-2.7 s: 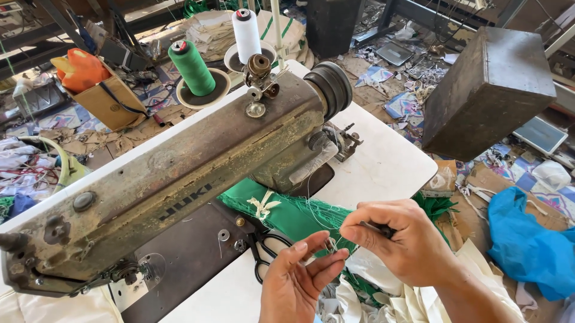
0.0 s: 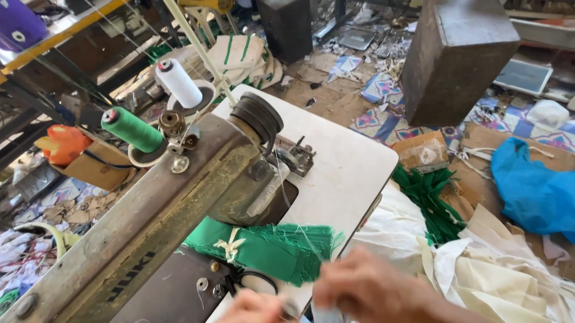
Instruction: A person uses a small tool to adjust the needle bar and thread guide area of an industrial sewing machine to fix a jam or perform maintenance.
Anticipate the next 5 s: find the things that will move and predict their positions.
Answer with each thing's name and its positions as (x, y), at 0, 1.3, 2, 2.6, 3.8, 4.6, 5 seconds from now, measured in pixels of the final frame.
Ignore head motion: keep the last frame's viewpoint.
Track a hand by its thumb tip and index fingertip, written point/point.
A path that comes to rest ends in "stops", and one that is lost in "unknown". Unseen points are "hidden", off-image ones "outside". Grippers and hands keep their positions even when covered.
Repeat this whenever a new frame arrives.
green-handled screwdriver: hidden (354, 217) (343, 246) (376, 211) (400, 189) (310, 83) (288, 94)
small metal bobbin: hidden (330, 264) (296, 211) (321, 222) hidden (295, 92) (275, 101)
strand of white thread: (307, 239) (331, 234) (326, 192) (318, 181) hidden (322, 135) (307, 145)
right hand: (322, 285)/(322, 297) (332, 223)/(332, 226) (336, 245)/(325, 233) (401, 218)/(380, 205) (376, 198)/(389, 176) (333, 122)/(319, 115) (322, 164)/(317, 165)

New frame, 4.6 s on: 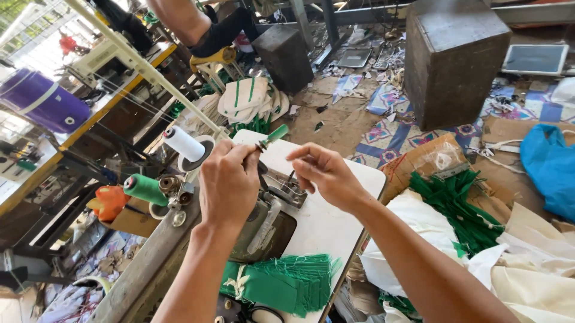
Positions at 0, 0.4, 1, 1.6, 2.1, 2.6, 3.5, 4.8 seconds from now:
green-handled screwdriver: (273, 136) (264, 144) stops
small metal bobbin: (261, 146) (254, 152) stops
strand of white thread: (291, 178) (288, 184) (290, 188) (295, 189) (293, 189) (285, 185) (280, 189) (284, 195)
left hand: (256, 155)/(258, 154) (247, 159)/(247, 163) (247, 163)/(250, 164) stops
right hand: (297, 166)/(286, 161) (304, 200)/(300, 201) (305, 206)/(299, 206) (303, 211)/(300, 215) (303, 207)/(297, 208) (297, 198)/(292, 198) (294, 208)/(288, 207) (296, 216)/(297, 218)

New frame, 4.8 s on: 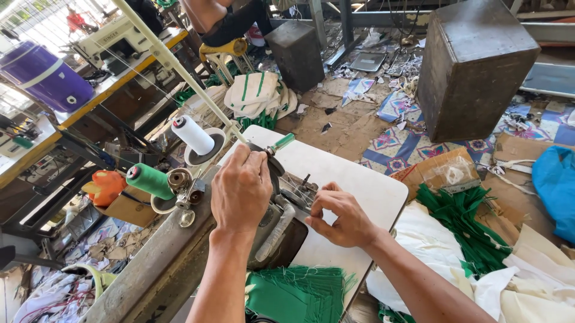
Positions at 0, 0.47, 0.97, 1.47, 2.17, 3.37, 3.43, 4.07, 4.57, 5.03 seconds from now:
right hand: (309, 219)/(311, 222) (307, 215)/(298, 210) (306, 216)/(295, 206) (304, 221)/(299, 214) (306, 215)/(297, 211) (303, 217)/(298, 211) (301, 218)/(296, 213) (292, 208)/(293, 212) stops

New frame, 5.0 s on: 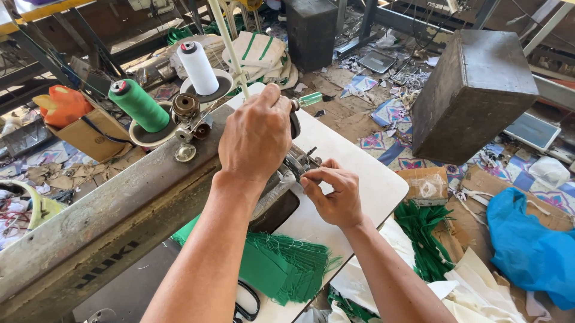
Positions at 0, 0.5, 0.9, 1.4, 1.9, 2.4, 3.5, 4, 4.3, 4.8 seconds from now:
right hand: (303, 177)/(300, 182) (303, 178)/(301, 185) (304, 178)/(302, 185) (305, 177)/(303, 183) (304, 179)/(304, 186) (309, 176)/(307, 184) (312, 175)/(309, 183) stops

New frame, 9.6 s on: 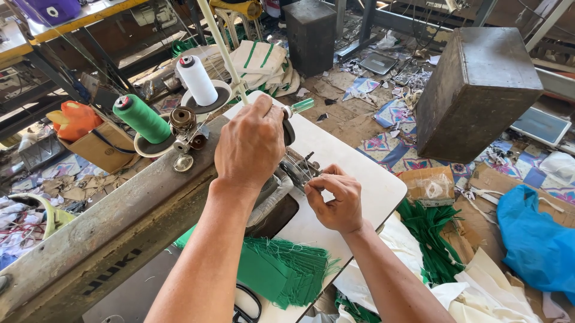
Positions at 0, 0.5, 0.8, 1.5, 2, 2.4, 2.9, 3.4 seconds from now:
green-handled screwdriver: (301, 106) (301, 105) (300, 106) (301, 106) (300, 105) (300, 106) (301, 105) (299, 118)
small metal bobbin: (287, 111) (287, 111) (287, 112) (287, 112) (287, 111) (287, 111) (287, 110) (281, 128)
strand of white thread: (306, 170) (307, 170) (307, 171) (307, 170) (308, 170) (308, 170) (309, 169) (300, 181)
left hand: (280, 111)/(278, 116) (280, 112)/(279, 115) (280, 112)/(278, 116) (280, 113)/(279, 115) (280, 112)/(279, 114) (280, 112)/(278, 114) (280, 113)/(279, 114) (265, 140)/(269, 122)
right hand: (307, 184)/(307, 191) (309, 182)/(308, 190) (309, 183)/(308, 191) (308, 183)/(308, 191) (310, 182)/(309, 191) (311, 182)/(309, 190) (312, 180)/(311, 186) (311, 203)/(309, 211)

